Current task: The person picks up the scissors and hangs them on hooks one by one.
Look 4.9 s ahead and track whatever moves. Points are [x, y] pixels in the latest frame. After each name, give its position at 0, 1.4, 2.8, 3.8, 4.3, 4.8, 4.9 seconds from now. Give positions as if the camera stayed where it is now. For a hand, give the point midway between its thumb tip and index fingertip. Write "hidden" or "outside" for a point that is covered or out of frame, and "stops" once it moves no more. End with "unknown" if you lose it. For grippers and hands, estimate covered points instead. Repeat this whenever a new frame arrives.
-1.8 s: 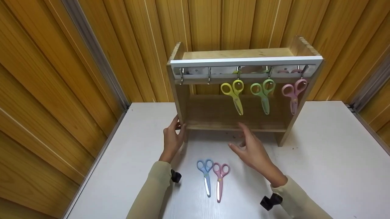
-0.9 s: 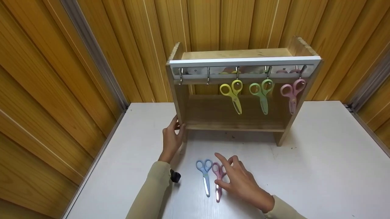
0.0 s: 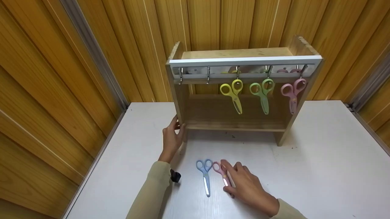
pink scissors: [224, 175] [227, 175] [228, 158] [212, 120] [208, 104] [209, 96] [209, 97]
right hand: [225, 178] [244, 180] [246, 163] [230, 130] [222, 119] [220, 114] [220, 114]

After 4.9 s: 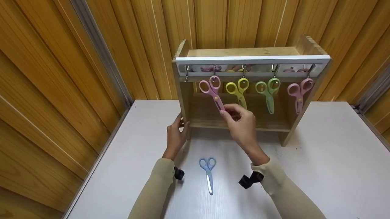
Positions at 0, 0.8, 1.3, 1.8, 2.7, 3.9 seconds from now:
right hand: [224, 112] [224, 112] [224, 113] [222, 113] [222, 112] [208, 156]

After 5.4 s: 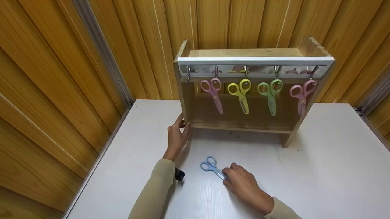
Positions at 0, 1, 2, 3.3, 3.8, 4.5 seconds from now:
blue scissors: [216, 170] [218, 168] [217, 161] [194, 122] [187, 103] [188, 95]
right hand: [227, 181] [231, 177] [234, 168] [213, 131] [202, 117] [199, 110]

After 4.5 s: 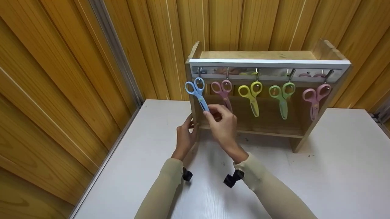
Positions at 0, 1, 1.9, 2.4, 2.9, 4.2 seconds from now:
right hand: [209, 112] [210, 111] [209, 111] [209, 111] [208, 111] [232, 144]

